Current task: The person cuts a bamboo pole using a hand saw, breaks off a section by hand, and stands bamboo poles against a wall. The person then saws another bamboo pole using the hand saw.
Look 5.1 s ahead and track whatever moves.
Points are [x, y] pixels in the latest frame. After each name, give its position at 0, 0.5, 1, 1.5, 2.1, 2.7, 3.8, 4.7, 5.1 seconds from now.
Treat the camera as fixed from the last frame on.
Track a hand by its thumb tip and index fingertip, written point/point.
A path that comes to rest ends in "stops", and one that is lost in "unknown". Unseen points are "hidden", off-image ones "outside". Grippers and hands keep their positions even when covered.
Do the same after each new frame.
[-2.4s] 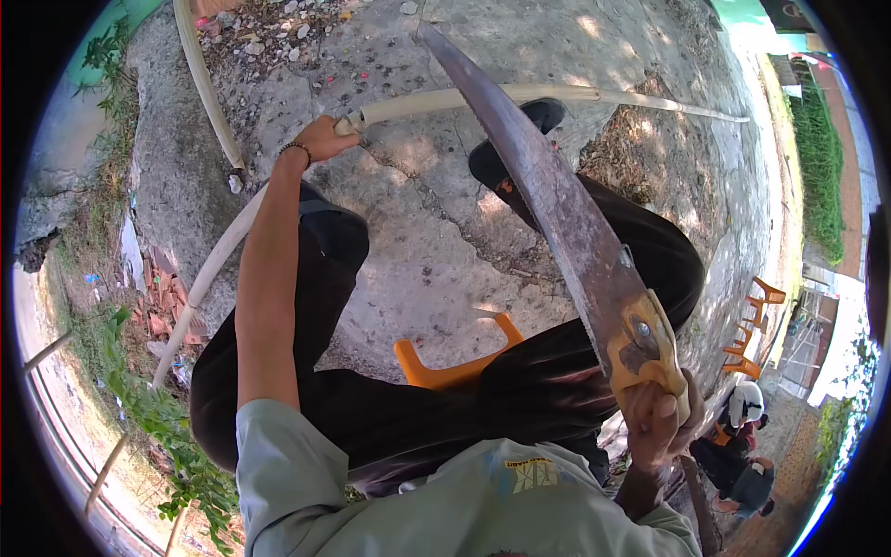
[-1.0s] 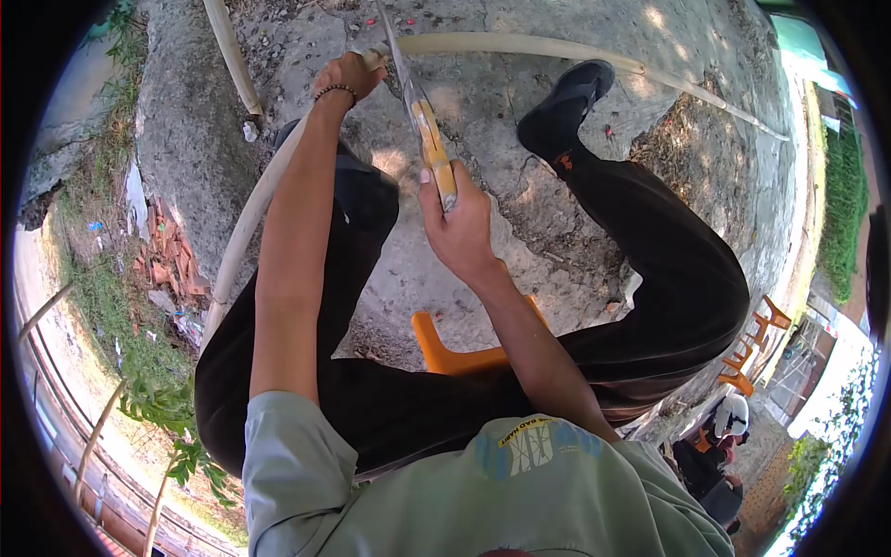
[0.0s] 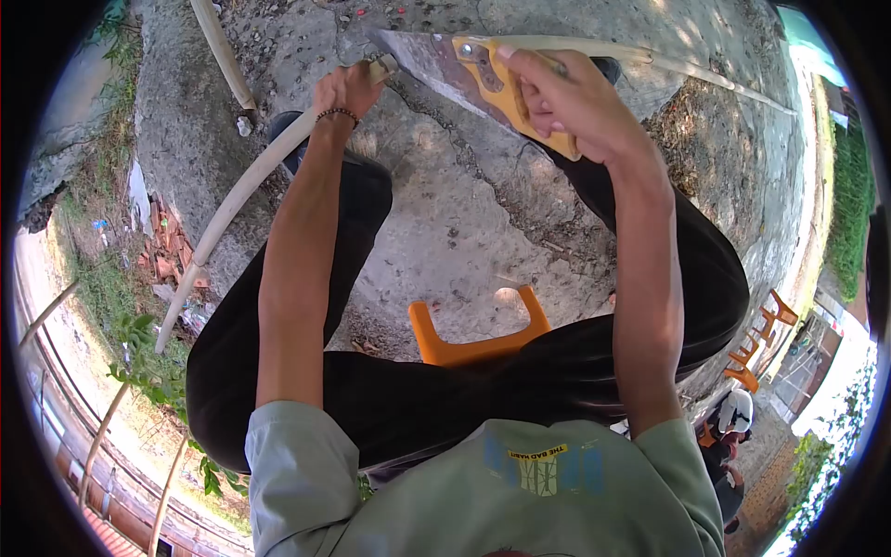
hand saw with yellow handle: [466, 77] [397, 75] [510, 29] [512, 92] outside outside outside outside [463, 7]
short bamboo section: [239, 195] [240, 201] [219, 198] [223, 192] [231, 175] [248, 158] [253, 168] [280, 171] [298, 158]
long bamboo pole: [626, 53] [640, 46] [632, 55] [617, 45] [571, 50] [591, 50] [586, 39] [611, 63] [607, 67]
left hand: [379, 73]/[365, 69] [376, 52]/[357, 51] [385, 93]/[365, 95] [392, 87]/[364, 94] [389, 101]/[369, 98] [389, 103]/[368, 103] [373, 86]/[362, 82] [379, 108]/[373, 88] [383, 108]/[371, 90]
right hand: [501, 49]/[526, 91] [392, 121]/[416, 129] [589, 88]/[578, 120] [551, 179]/[554, 196] outside [456, 96]/[446, 50] [462, 61]/[459, 39] [450, 83]/[448, 65] [539, 21]/[555, 12]

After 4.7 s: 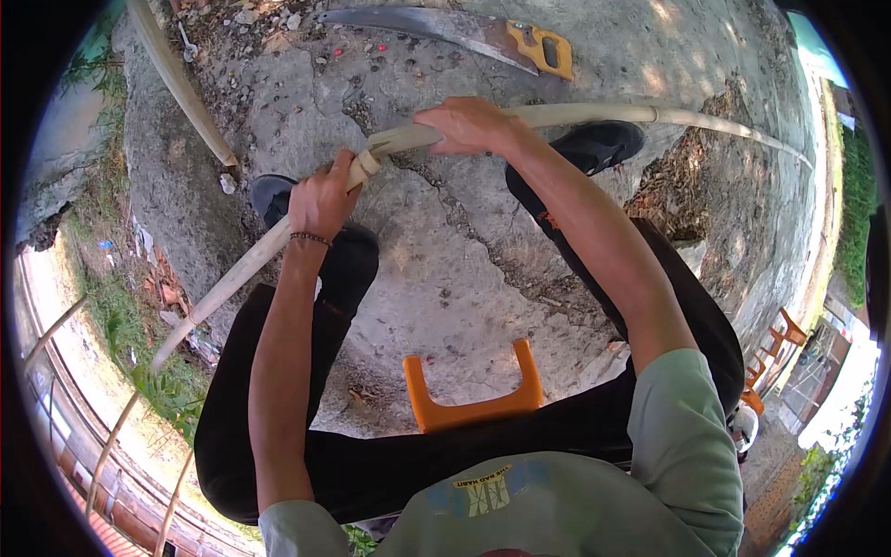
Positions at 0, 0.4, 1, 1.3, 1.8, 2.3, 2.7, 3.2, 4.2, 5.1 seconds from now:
hand saw with yellow handle: [459, 31] [454, 36] [498, 43] [477, 115] [419, 232] [400, 214] [402, 214] [397, 208] [353, 200] [416, 211]
short bamboo section: [258, 256] [271, 248] [271, 254] [287, 262] [278, 268] [274, 267] [249, 278] [268, 276] [278, 266] [266, 271]
long bamboo pole: [620, 113] [614, 113] [613, 113] [637, 119] [637, 126] [614, 119] [608, 117] [605, 117] [610, 116] [631, 89]
left hand: [356, 177]/[347, 155] [360, 177]/[345, 159] [359, 177]/[347, 157] [367, 191]/[352, 167] [374, 187]/[351, 171] [376, 182]/[348, 170] [364, 182]/[351, 172] [369, 190]/[355, 186] [362, 184]/[347, 183] [364, 177]/[349, 178]
right hand: [433, 143]/[430, 121] [539, 49]/[557, 36] [565, 27]/[573, 25] [500, 166]/[508, 164] [469, 290]/[486, 301] [461, 287]/[475, 294] [454, 290]/[463, 295] [455, 288]/[468, 298] [410, 262]/[424, 259] [478, 264]/[485, 285]

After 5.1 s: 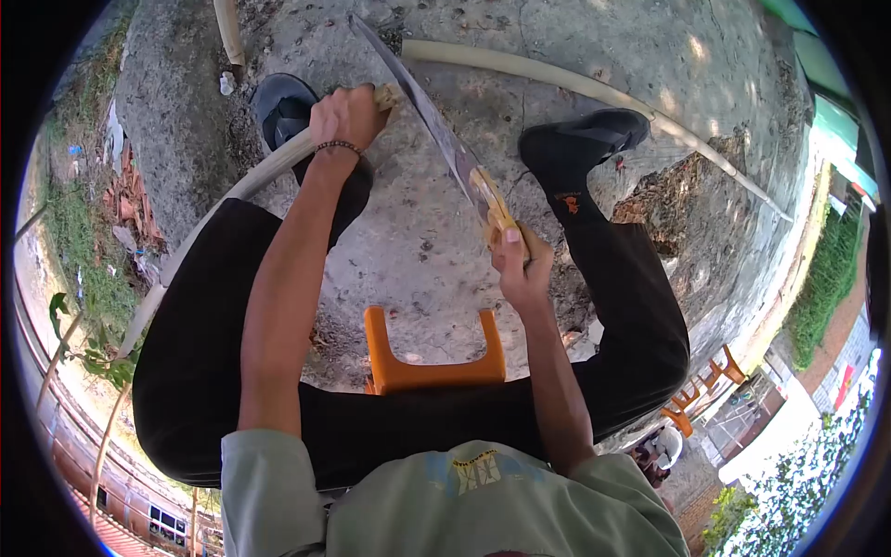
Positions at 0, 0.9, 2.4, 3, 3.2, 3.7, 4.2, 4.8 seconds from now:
hand saw with yellow handle: [448, 146] [812, 371] hidden outside stops
right hand: [500, 215]/[497, 239] [727, 475]/[700, 465] unknown

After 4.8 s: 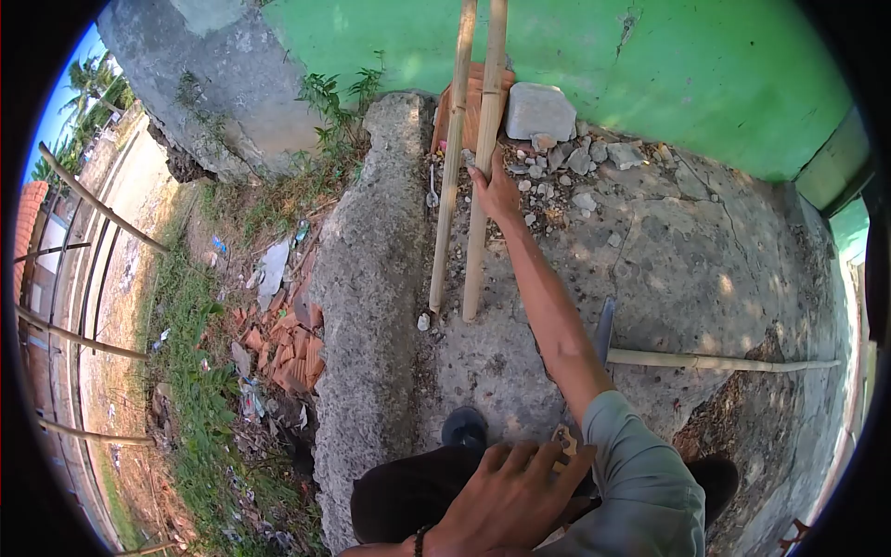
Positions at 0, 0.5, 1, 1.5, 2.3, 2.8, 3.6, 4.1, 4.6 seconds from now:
hand saw with yellow handle: [603, 337] [603, 337] [603, 337] [603, 337] [603, 337] [604, 399] [618, 399] [667, 471] [714, 421]
short bamboo section: [484, 153] [495, 226] stops
long bamboo pole: [724, 363] [724, 363] [724, 363] [724, 363] [724, 363] [724, 363] [713, 368] [644, 398] [632, 408]
left hand: [576, 498]/[589, 451] [587, 495]/[601, 445] [634, 481]/[644, 443] [569, 450]/[557, 438] [511, 442]/[507, 426] [541, 371]/[543, 353] [543, 353]/[548, 340] [359, 370]/[356, 347] [460, 399]/[472, 350]
right hand: [471, 168]/[501, 146] [501, 233]/[518, 212] [583, 464]/[603, 450] [659, 469]/[660, 470] [607, 473]/[611, 460] [547, 465]/[556, 447] [563, 466]/[571, 442] [685, 498]/[679, 481] [719, 464]/[718, 449]

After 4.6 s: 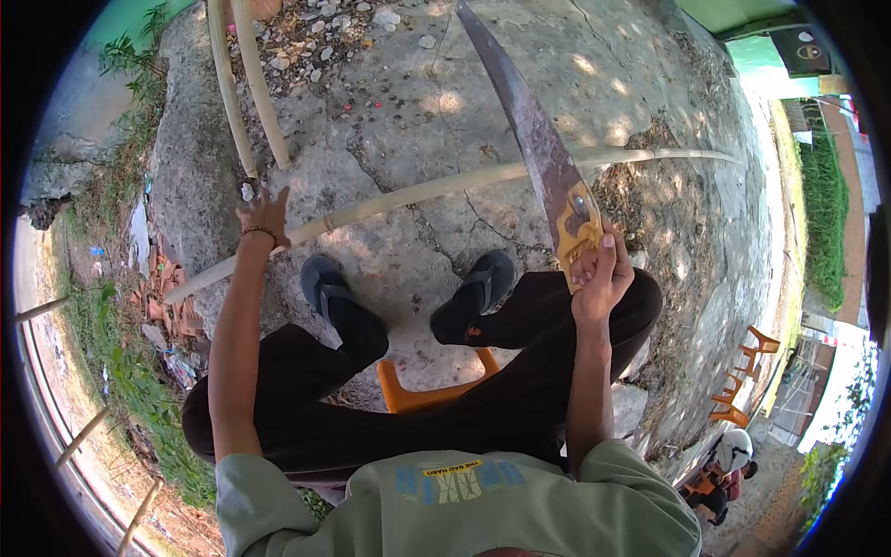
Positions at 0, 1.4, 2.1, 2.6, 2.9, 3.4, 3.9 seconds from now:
hand saw with yellow handle: [548, 160] [509, 192] [487, 208] [466, 237] [458, 244] [448, 258] [462, 239]
long bamboo pole: [452, 184] [428, 158] [422, 148] stops
left hand: [289, 247]/[282, 193] [386, 184]/[383, 156] [388, 207]/[367, 176] [421, 283]/[410, 282] [414, 302]/[405, 299] [422, 303]/[416, 299] [364, 218]/[354, 219]
right hand: [605, 235]/[596, 217] [576, 249]/[554, 231] [526, 259]/[530, 242] [513, 293]/[516, 277] [511, 306]/[514, 292] [490, 296]/[502, 290] [505, 275]/[500, 283]

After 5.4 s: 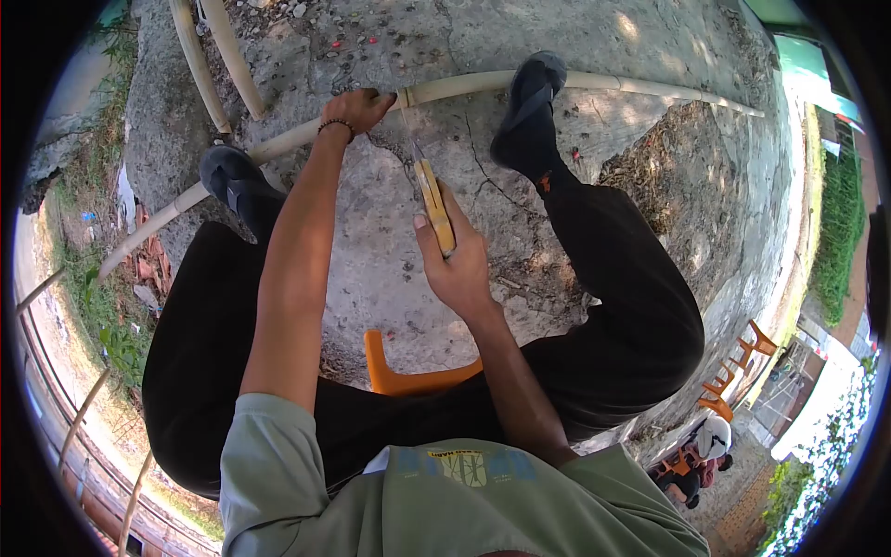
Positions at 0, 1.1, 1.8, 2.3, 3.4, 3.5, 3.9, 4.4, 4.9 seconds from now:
hand saw with yellow handle: [422, 167] [426, 179] [421, 150] [423, 175] [415, 138] [420, 154] [407, 123] [391, 83] [404, 123]
right hand: [425, 221]/[443, 181] [433, 238]/[452, 204] [436, 215]/[451, 190] [430, 233]/[452, 198] [439, 187]/[441, 175] [447, 209]/[447, 198] [433, 174]/[433, 163] [405, 126]/[415, 119] [427, 172]/[427, 164]

